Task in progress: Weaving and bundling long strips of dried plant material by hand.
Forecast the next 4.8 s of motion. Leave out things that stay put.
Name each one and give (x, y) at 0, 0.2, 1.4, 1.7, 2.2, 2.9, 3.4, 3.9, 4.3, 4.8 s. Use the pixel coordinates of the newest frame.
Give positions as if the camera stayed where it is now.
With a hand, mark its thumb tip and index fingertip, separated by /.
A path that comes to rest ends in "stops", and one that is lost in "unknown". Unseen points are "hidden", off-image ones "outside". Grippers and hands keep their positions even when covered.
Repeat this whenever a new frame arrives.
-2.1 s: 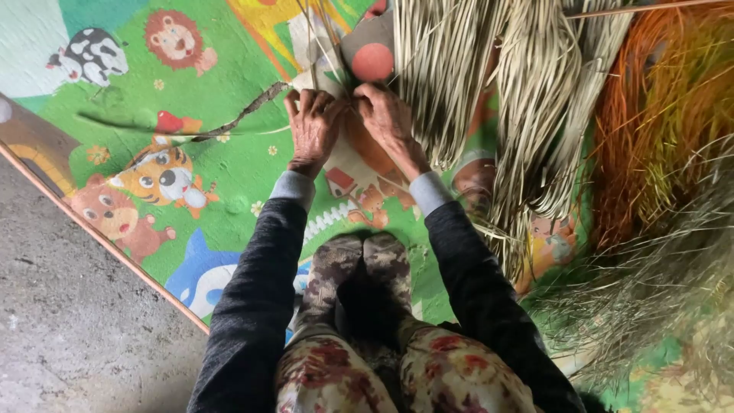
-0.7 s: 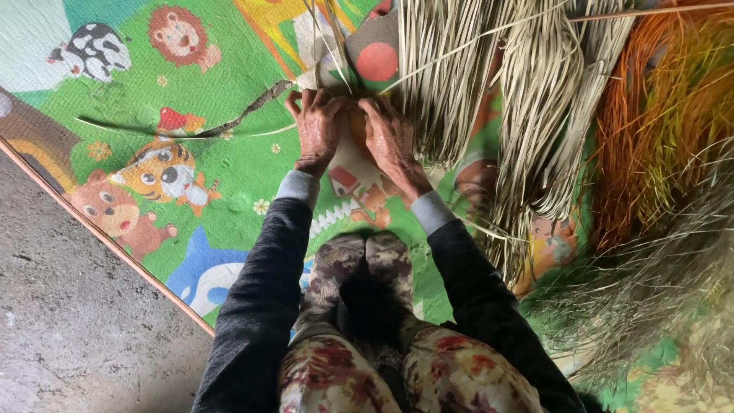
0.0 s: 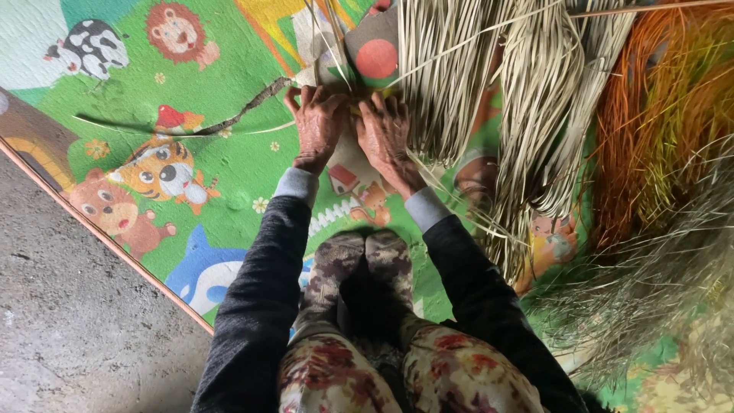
small woven bunch of pale dried strips: (352, 101) (353, 102) (353, 99) (352, 104) (352, 97) (350, 93) stops
right hand: (359, 119)/(363, 113) (356, 118)/(366, 116) (368, 99)/(361, 87) unknown

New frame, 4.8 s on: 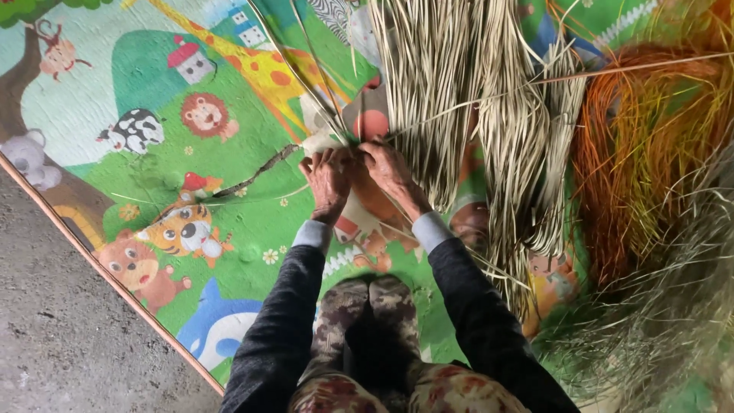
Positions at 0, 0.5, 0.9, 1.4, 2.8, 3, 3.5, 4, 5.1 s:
right hand: (365, 156)/(356, 150) (365, 159)/(357, 155) (361, 158)/(354, 152) (356, 165)/(356, 160) (452, 303)/(447, 305) (466, 291)/(464, 295) (369, 174)/(367, 165) (365, 177)/(360, 157) (349, 177)/(354, 155)

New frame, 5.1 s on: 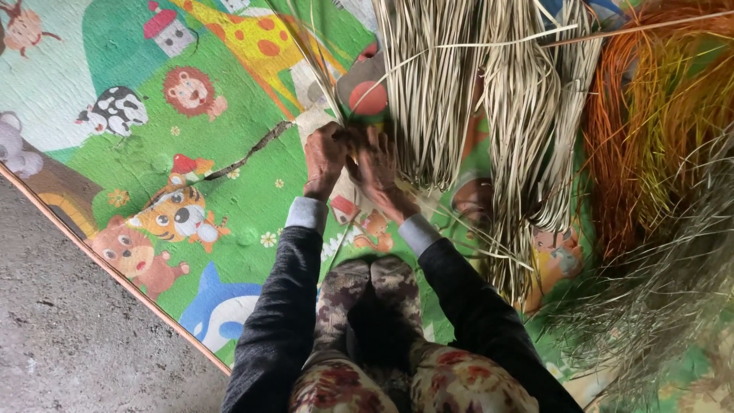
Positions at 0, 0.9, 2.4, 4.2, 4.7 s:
small woven bunch of pale dried strips: (347, 131) (348, 135) (349, 145) (343, 163) (348, 162)
left hand: (343, 140)/(348, 137) (349, 128)/(348, 132) (312, 106)/(324, 113) (345, 161)/(343, 161) (348, 160)/(345, 160)
right hand: (345, 155)/(349, 131) (359, 158)/(355, 139) (355, 155)/(358, 170) (453, 225)/(454, 231) (442, 180)/(442, 171)

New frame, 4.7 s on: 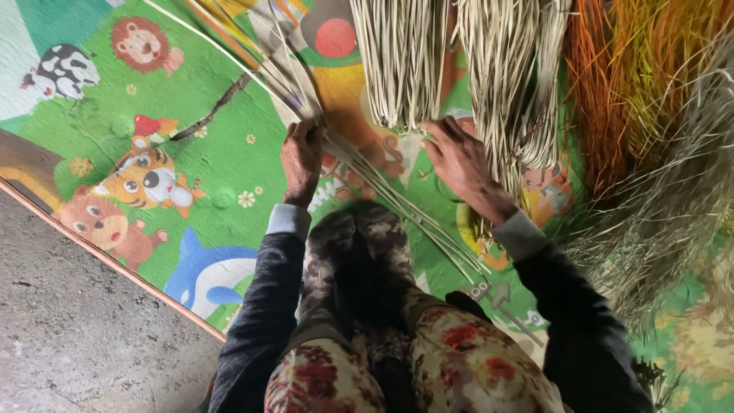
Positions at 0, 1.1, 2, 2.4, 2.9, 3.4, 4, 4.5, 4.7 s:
single pale dried strip: hidden (394, 121) (289, 138) (262, 136) (261, 140) (258, 147) (261, 148) (267, 149) (267, 148)
left hand: (322, 127)/(319, 127) (291, 120)/(292, 119) (254, 154)/(252, 149) (320, 136)/(311, 127) (320, 130)/(317, 130) (317, 129)/(315, 128) (317, 134)/(315, 132) stops
right hand: (426, 142)/(426, 132) (392, 112)/(398, 114) (325, 128)/(322, 127) (331, 128)/(323, 123) (332, 127)/(320, 120) (338, 136)/(323, 121) (329, 133)/(320, 129) (323, 136)/(317, 132) (322, 143)/(319, 144)

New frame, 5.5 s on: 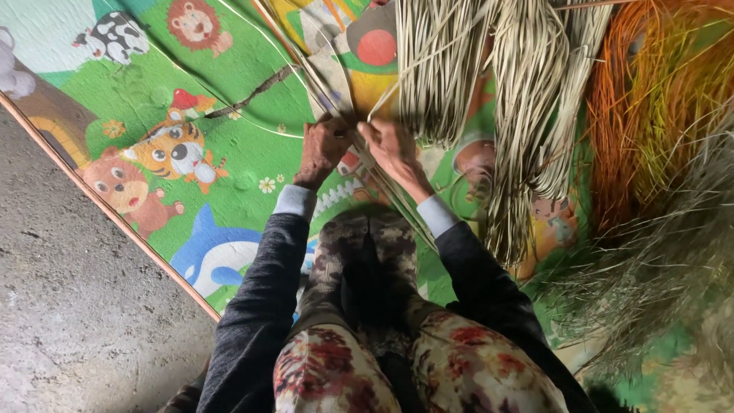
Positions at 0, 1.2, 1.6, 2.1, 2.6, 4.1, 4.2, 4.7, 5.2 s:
right hand: (364, 125)/(367, 137) (357, 122)/(354, 122) (350, 108)/(355, 107) (359, 125)/(353, 115) (358, 121)/(352, 119) (601, 90)/(596, 95) (583, 105)/(628, 102) (366, 132)/(362, 122) (367, 138)/(359, 130)

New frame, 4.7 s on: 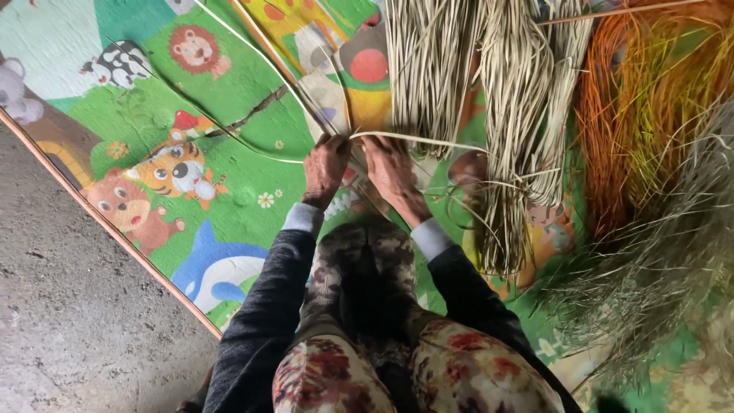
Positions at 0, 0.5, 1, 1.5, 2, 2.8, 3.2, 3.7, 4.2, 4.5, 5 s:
single pale dried strip: (303, 161) (304, 167) (304, 167) (303, 166) (303, 158) (309, 159) (300, 153) (300, 165) (302, 154) (289, 143) (300, 103)
left hand: (350, 145)/(347, 143) (351, 147)/(348, 145) (353, 148)/(348, 144) (344, 146)/(344, 143) (352, 145)/(348, 142) (267, 72)/(239, 58) (356, 141)/(342, 132) (347, 143)/(345, 142) (350, 135)/(352, 134) (349, 130)/(344, 128) (345, 130)/(343, 128)
right hand: (362, 149)/(358, 139) (363, 154)/(355, 147) (362, 154)/(359, 148) (355, 167)/(351, 138) (354, 165)/(359, 139) (351, 153)/(353, 141) (354, 147)/(355, 134) (357, 148)/(354, 127) (357, 140)/(357, 126) (357, 137)/(360, 125) (353, 143)/(352, 124)

